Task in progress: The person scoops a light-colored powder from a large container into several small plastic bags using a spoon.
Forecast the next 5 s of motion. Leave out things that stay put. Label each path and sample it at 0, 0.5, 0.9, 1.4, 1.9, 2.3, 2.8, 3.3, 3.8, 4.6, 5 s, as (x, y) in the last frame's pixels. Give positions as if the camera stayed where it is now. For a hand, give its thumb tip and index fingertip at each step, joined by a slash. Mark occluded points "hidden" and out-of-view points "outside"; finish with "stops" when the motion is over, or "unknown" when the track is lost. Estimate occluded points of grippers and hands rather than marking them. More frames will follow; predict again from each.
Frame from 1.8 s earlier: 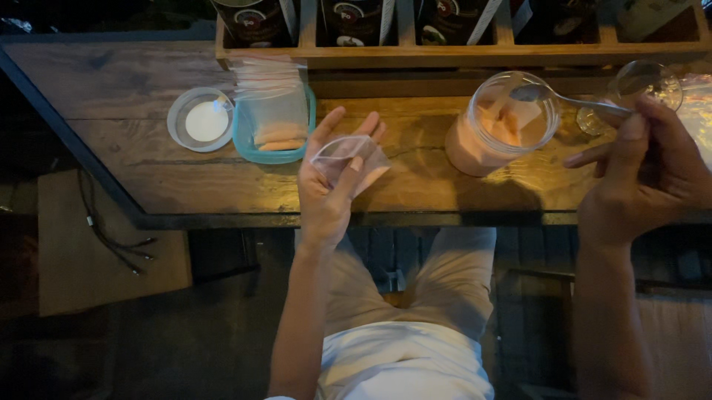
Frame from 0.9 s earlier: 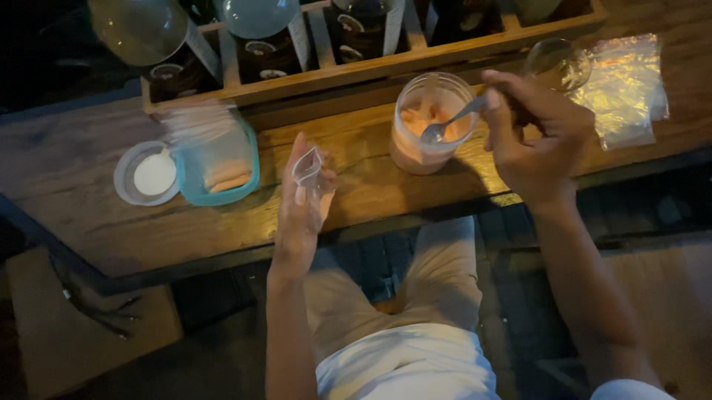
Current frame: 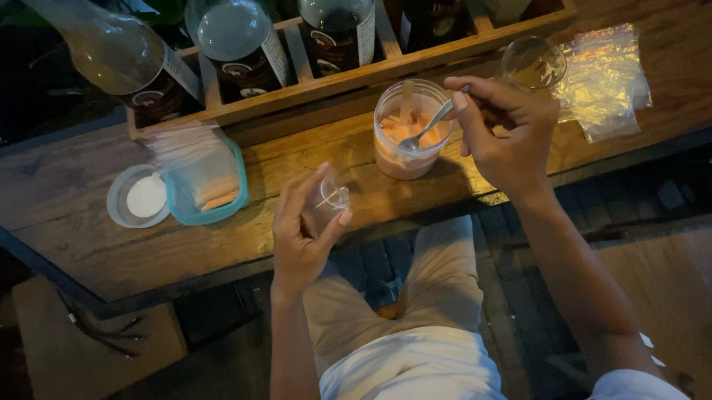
metal spoon: (431, 123) (443, 110) (448, 104) (413, 132) (378, 161) (360, 183) (329, 216) (330, 202) (374, 165) (446, 114) (441, 123)
small clear zip bag: (329, 204) (329, 206) (327, 208) (332, 206) (328, 209) (324, 211) (314, 211) (323, 215) (325, 221) (338, 214) (341, 214)
left hand: (346, 213)/(325, 167) (350, 216)/(331, 170) (347, 218)/(330, 173) (347, 223)/(325, 176) (337, 228)/(321, 177) (331, 226)/(318, 177) (315, 230)/(318, 182) (319, 232)/(326, 183) (336, 244)/(331, 189) (361, 230)/(339, 178) (365, 231)/(343, 176)
right hand: (455, 97)/(447, 85) (476, 70)/(465, 70) (487, 68)/(476, 64) (461, 97)/(449, 88) (420, 140)/(410, 131) (402, 173)/(394, 161) (361, 224)/(350, 220) (345, 188)/(332, 181) (417, 133)/(406, 127) (469, 82)/(458, 67) (452, 95)/(442, 80)

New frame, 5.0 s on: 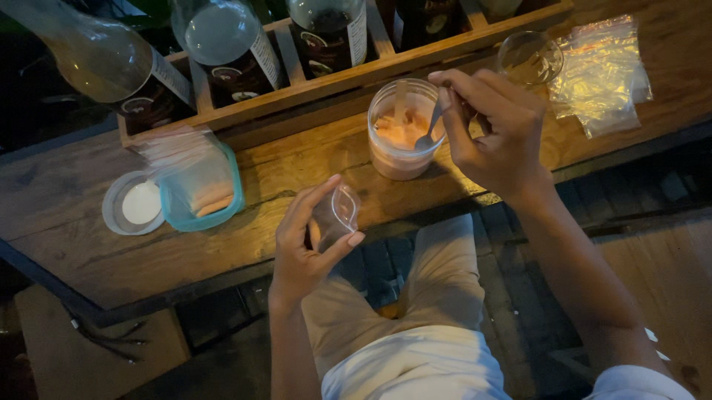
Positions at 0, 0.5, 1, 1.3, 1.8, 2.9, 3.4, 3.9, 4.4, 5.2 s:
metal spoon: (434, 122) (432, 119) (441, 98) (436, 97) (416, 113) (367, 163) (348, 187) (349, 205) (324, 228) (367, 150)
small clear zip bag: (335, 217) (333, 218) (335, 219) (334, 218) (329, 214) (317, 214) (313, 216) (308, 218) (302, 218) (285, 214)
left hand: (360, 234)/(336, 179) (359, 234)/(334, 181) (360, 235)/(335, 181) (358, 234)/(332, 181) (353, 232)/(323, 179) (337, 230)/(311, 184) (334, 233)/(308, 185) (328, 234)/(304, 185) (321, 236)/(298, 185) (281, 232)/(293, 184)
right hand: (444, 94)/(433, 78) (451, 78)/(438, 69) (472, 51)/(459, 45) (475, 55)/(465, 50) (463, 74)/(452, 68) (413, 140)/(407, 130) (394, 168)/(386, 158) (393, 205)/(372, 185) (360, 245)/(352, 246) (429, 141)/(416, 131)

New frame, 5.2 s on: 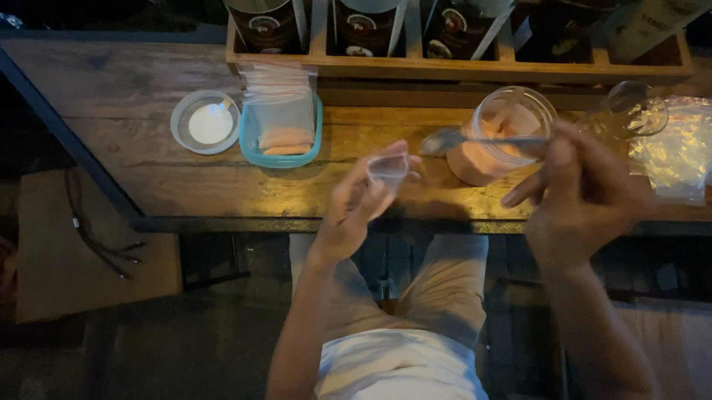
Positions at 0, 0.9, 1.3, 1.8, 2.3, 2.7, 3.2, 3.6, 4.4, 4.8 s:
metal spoon: (489, 140) (554, 125) (556, 130) (548, 135) (546, 128) (566, 114) (520, 125) (490, 137) (453, 155) (447, 177)
small clear zip bag: (386, 176) (373, 174) (394, 173) (414, 178) (414, 174) (405, 179) (403, 183) (399, 181) (392, 179) (392, 181)
left hand: (380, 191)/(401, 150) (362, 176)/(384, 139) (401, 184)/(397, 136) (425, 199)/(418, 143) (426, 192)/(417, 139) (421, 196)/(412, 143) (420, 202)/(406, 147) (416, 203)/(403, 147) (402, 193)/(401, 147) (399, 191)/(400, 146)
right hand: (565, 150)/(552, 136) (610, 108)/(600, 97) (600, 113)/(595, 98) (582, 115)/(578, 103) (597, 100)/(587, 91) (627, 85)/(616, 75) (592, 106)/(578, 94) (560, 121)/(547, 112) (519, 154)/(511, 142) (497, 183)/(487, 178)

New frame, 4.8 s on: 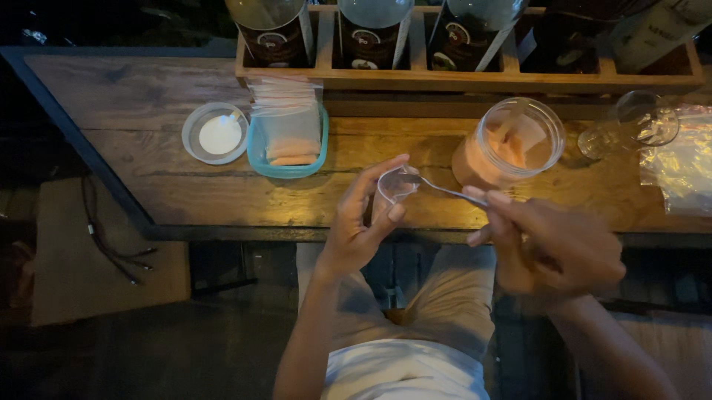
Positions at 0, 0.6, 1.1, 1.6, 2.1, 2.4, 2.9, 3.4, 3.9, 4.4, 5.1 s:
metal spoon: (447, 191) (437, 200) (544, 145) (550, 138) stops
small clear zip bag: (393, 194) (386, 190) (358, 193) (380, 183) (396, 160) (388, 162) (398, 164) (396, 166) (425, 165) (428, 173) (430, 226)
left hand: (400, 205)/(402, 160) (378, 204)/(401, 162) (355, 188)/(378, 150) (388, 196)/(388, 177) (400, 170)/(390, 151) (390, 173)/(379, 155) (400, 178)/(388, 152) (396, 175)/(385, 152) (382, 176)/(377, 141) (365, 170)/(373, 139) (424, 250)/(478, 192)
right hand: (498, 197)/(487, 193) (496, 242)/(462, 232) (596, 149)/(595, 138) (453, 218)/(471, 180) (452, 179)/(431, 147) (466, 175)/(449, 142) (425, 190)/(425, 181) (449, 183)/(435, 181) (421, 185)/(427, 171) (432, 183)/(430, 181) (435, 220)/(419, 175)

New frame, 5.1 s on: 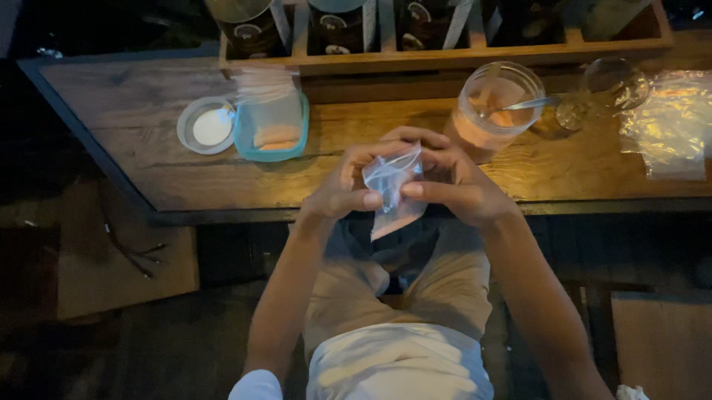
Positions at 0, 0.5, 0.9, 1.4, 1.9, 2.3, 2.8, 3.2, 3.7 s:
metal spoon: (520, 106) (520, 106) (520, 106) (525, 102) (526, 96) (516, 100) (538, 86) (543, 86) (503, 106)
small clear zip bag: (394, 191) (413, 133) (432, 140) (431, 136) (433, 145) (433, 145) (433, 144) (434, 143) (429, 141)
left hand: (377, 205)/(434, 155) (432, 167)/(434, 102) (453, 169)/(450, 120) (449, 165)/(451, 109) (450, 174)/(447, 120) (452, 175)/(447, 120) (453, 170)/(447, 120) (452, 165)/(448, 117) (445, 156)/(449, 113)
right hand: (402, 187)/(387, 147) (470, 169)/(467, 145) (553, 99)/(575, 73) (556, 82)/(558, 75) (567, 72)/(564, 66) (557, 69)/(547, 72) (590, 49)/(572, 59) (606, 57)/(586, 67) (561, 88)/(548, 87)

